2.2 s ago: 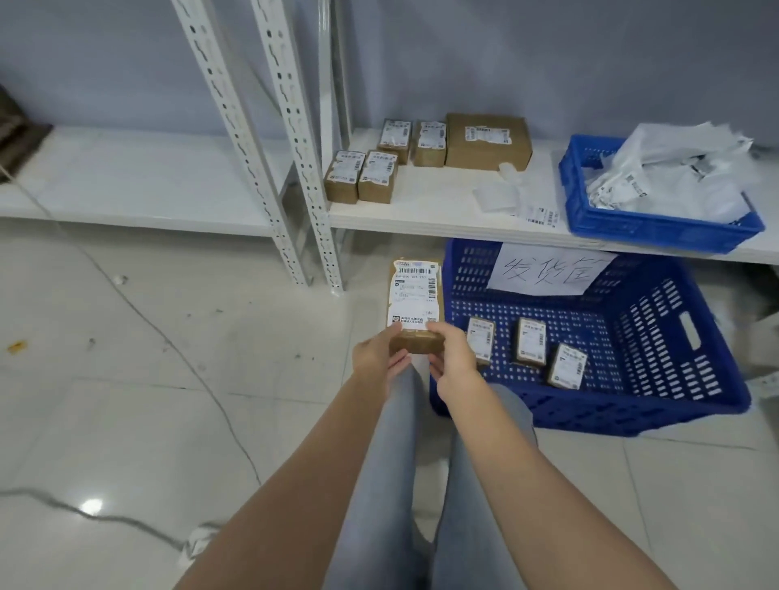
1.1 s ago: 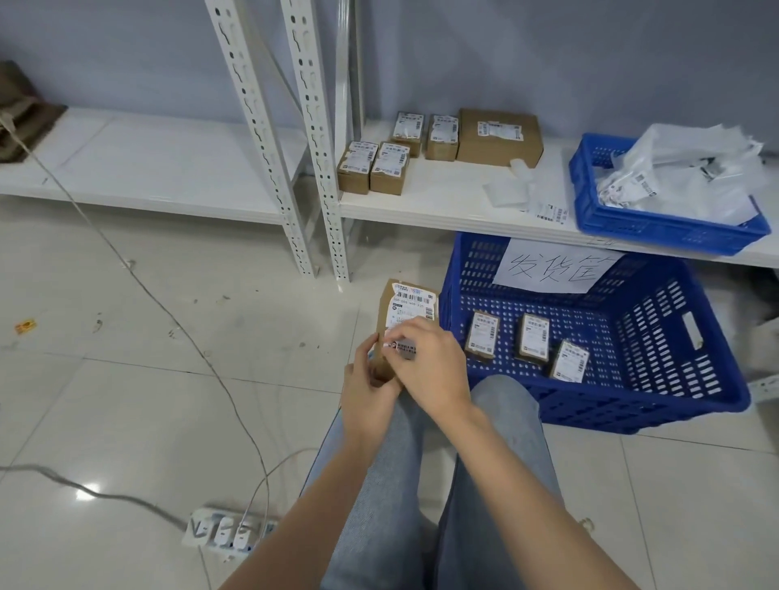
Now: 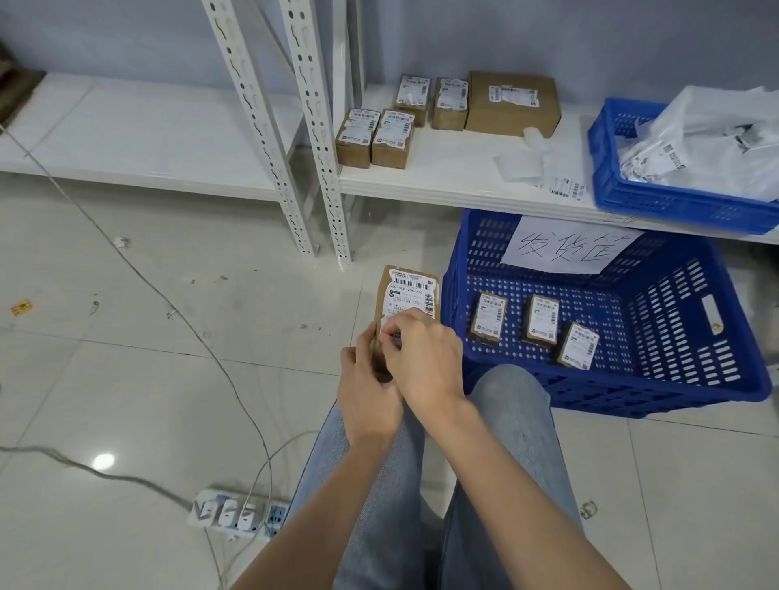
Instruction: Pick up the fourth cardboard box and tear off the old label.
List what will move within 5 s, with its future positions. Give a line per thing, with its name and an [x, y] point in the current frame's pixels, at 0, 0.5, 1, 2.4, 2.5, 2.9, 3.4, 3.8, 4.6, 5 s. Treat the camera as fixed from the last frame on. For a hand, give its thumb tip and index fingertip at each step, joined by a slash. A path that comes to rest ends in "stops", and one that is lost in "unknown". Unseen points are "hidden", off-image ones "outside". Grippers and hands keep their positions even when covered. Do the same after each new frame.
white shipping label: [409, 304] [407, 302] [410, 300] [411, 297] [411, 297] [411, 295] [411, 294] [414, 293] [415, 290] [416, 287]
left hand: [394, 353]/[374, 321] [389, 357]/[381, 351] [394, 362]/[379, 347] [397, 342]/[385, 346] [396, 343]/[385, 347] [393, 351]/[379, 346] [398, 351]/[381, 345] [395, 353]/[380, 345] [401, 348]/[384, 346] [393, 352]/[377, 349]
right hand: [387, 321]/[387, 328] [383, 339]/[383, 341] [390, 333]/[390, 326] [396, 330]/[394, 332] [397, 328]/[394, 331] [393, 326]/[405, 313] [392, 314]/[394, 322] [388, 306]/[396, 317] [394, 300]/[400, 300] [398, 304]/[391, 311]

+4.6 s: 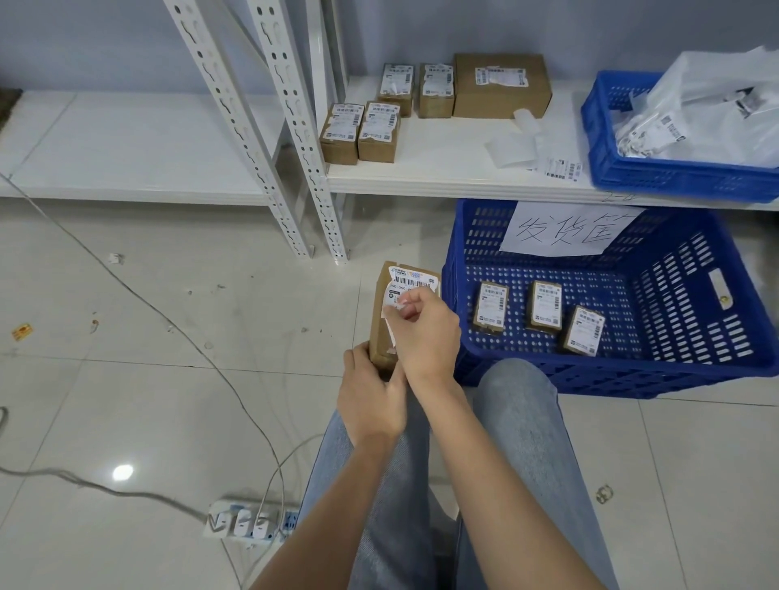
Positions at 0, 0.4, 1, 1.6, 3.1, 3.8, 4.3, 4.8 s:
white shipping label: [409, 292] [409, 288] [414, 287] [412, 285] [407, 285] [417, 291] [420, 282] [423, 283]
right hand: [388, 304]/[394, 304] [392, 308]/[386, 316] [400, 304]/[397, 310] [400, 300]/[395, 309] [386, 278]/[403, 282] [418, 293]/[415, 296] [405, 286]/[413, 288] [400, 284]/[432, 272]

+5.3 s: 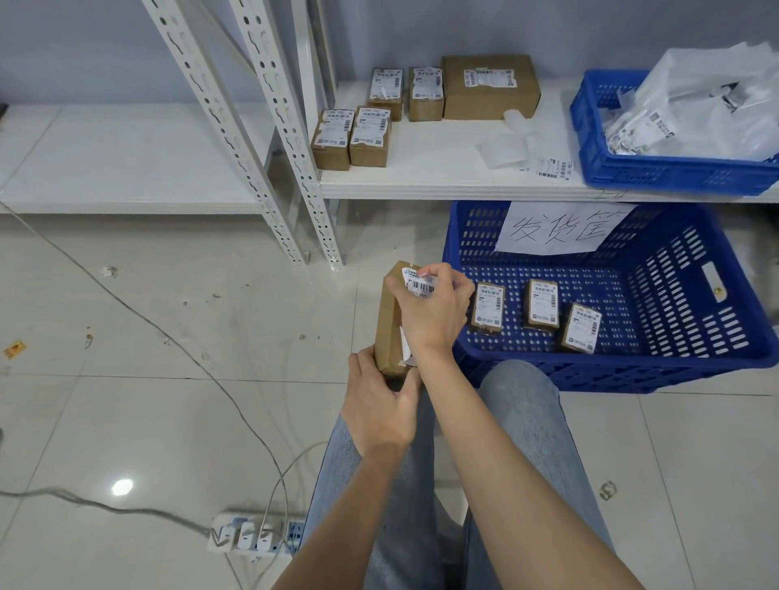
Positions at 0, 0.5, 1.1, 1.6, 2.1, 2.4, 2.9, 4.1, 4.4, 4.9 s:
white shipping label: [419, 286] [415, 284] [413, 281] [414, 284] [416, 285] [415, 285] [411, 301] [411, 319] stops
right hand: [385, 277]/[413, 274] [412, 275]/[416, 279] [427, 274]/[427, 275] [418, 276]/[415, 280] [430, 279]/[417, 280] [400, 275]/[416, 280] [421, 280]/[420, 290] [422, 284]/[421, 294] [432, 262]/[425, 290] [427, 284]/[424, 301]

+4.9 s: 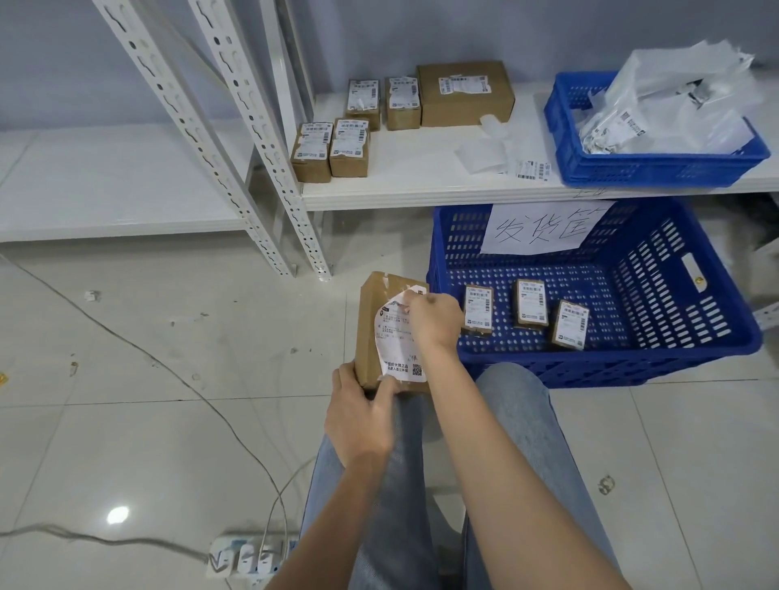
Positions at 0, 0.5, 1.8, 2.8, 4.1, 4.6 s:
left hand: [391, 377]/[372, 374] [391, 378]/[374, 377] [396, 378]/[371, 373] [387, 375]/[367, 373] [383, 376]/[368, 379] [407, 372]/[379, 378]
right hand: [412, 293]/[409, 311] [425, 268]/[419, 302] [420, 302]/[419, 319] [399, 303]/[402, 311] [413, 314]/[416, 311] [414, 305]/[422, 287]

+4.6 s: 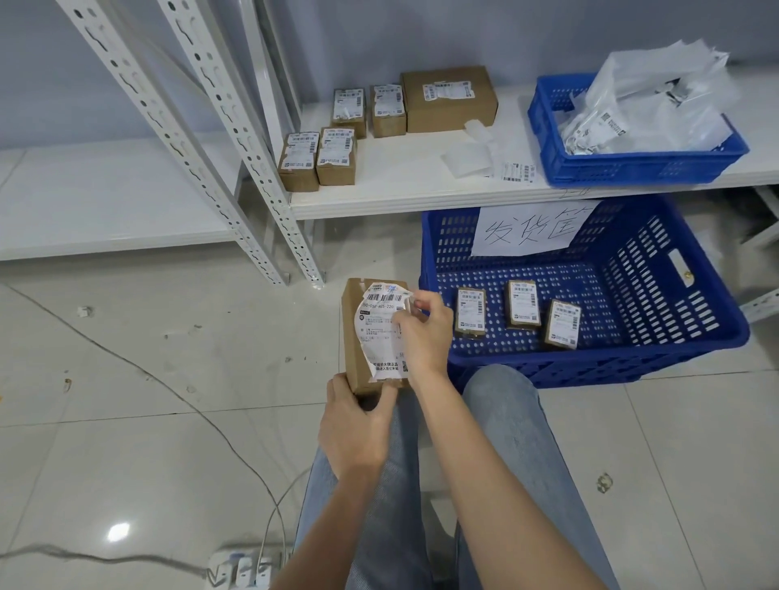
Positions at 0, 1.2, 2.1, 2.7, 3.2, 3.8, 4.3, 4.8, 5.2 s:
white shipping label: [382, 331] [370, 339] [375, 335] [376, 346] [384, 349] [380, 311] [383, 326] [381, 332] [380, 322]
left hand: [393, 378]/[367, 385] [387, 386]/[365, 391] [398, 373]/[368, 388] [396, 377]/[365, 387] [401, 377]/[367, 385] [379, 387]/[362, 397] [385, 383]/[365, 394] [389, 373]/[361, 389] [378, 384]/[362, 390]
right hand: [400, 311]/[407, 294] [378, 315]/[383, 317] [387, 326]/[405, 283] [388, 319]/[384, 330] [399, 318]/[396, 300] [340, 308]/[388, 305] [381, 325]/[379, 343] [384, 328]/[382, 344] [347, 353]/[370, 352]

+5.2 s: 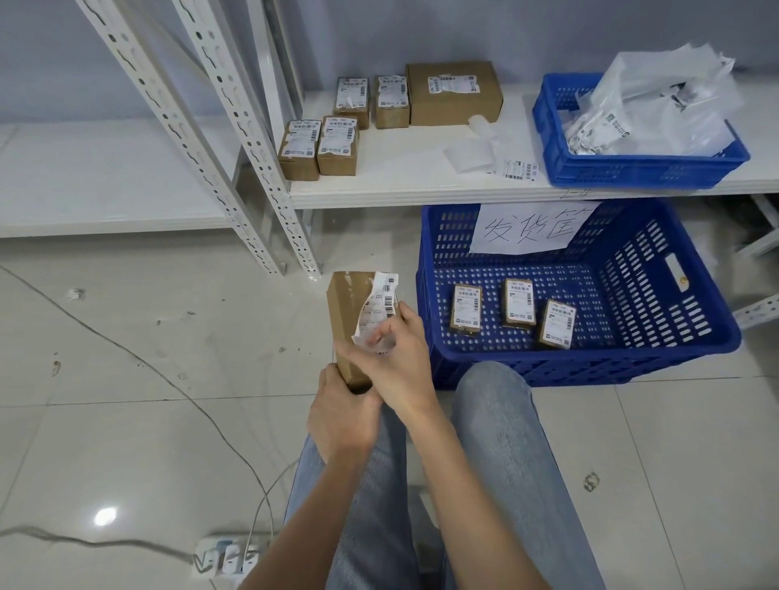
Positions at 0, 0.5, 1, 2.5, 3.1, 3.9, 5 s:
white shipping label: [377, 314] [379, 316] [380, 317] [385, 316] [388, 319] [387, 308] [380, 289]
left hand: [373, 377]/[356, 382] [379, 369]/[354, 377] [389, 361]/[357, 375] [390, 360]/[357, 377] [386, 361]/[356, 377] [384, 360]/[357, 376] [380, 367]/[355, 378]
right hand: [343, 343]/[366, 344] [366, 338]/[372, 344] [380, 331]/[384, 342] [389, 330]/[389, 339] [398, 322]/[401, 330] [397, 329]/[408, 346] [383, 299]/[378, 294]

